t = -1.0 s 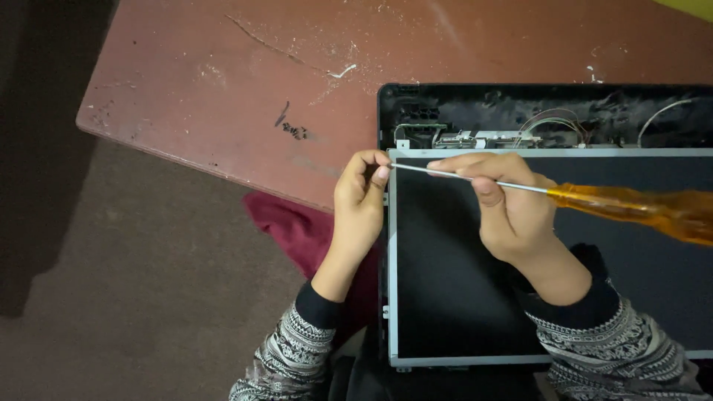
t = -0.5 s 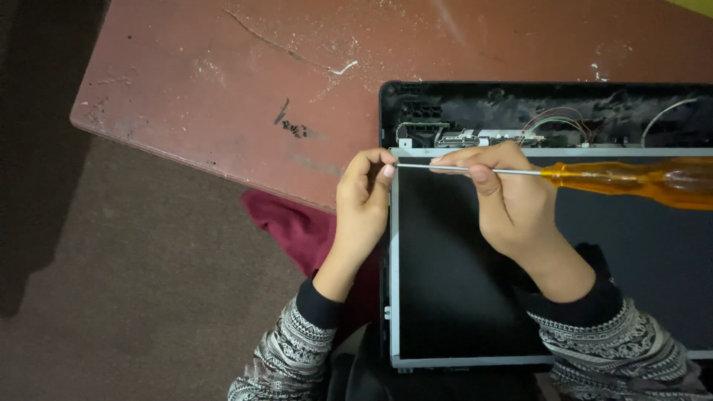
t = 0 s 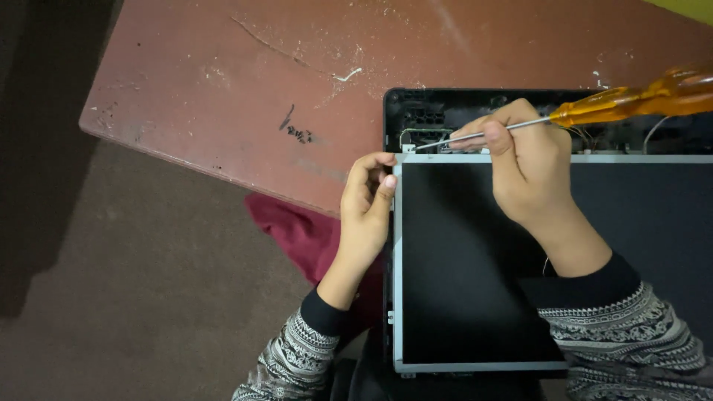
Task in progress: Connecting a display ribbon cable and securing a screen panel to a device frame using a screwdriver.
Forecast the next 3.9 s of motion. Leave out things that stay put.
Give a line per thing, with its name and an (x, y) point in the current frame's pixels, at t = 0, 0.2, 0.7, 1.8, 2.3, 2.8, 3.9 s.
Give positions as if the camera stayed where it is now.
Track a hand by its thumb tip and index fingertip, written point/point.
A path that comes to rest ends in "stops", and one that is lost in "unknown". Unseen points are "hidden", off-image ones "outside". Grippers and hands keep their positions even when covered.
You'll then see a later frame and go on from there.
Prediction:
screwdriver with orange handle: (568, 115) (558, 111) (524, 76) (443, 84) (450, 69) (490, 112) (696, 207)
left hand: (391, 177)/(392, 161) (392, 177)/(392, 161) (418, 151)/(406, 144) (399, 143)/(412, 145) (414, 145)/(422, 143) (419, 151)/(418, 146) (428, 126)/(428, 75)
right hand: (487, 121)/(471, 131) (479, 120)/(467, 133) (432, 120)/(439, 129) (417, 146)/(413, 121) (416, 156)/(424, 122) (413, 144)/(448, 139) (648, 211)/(622, 176)

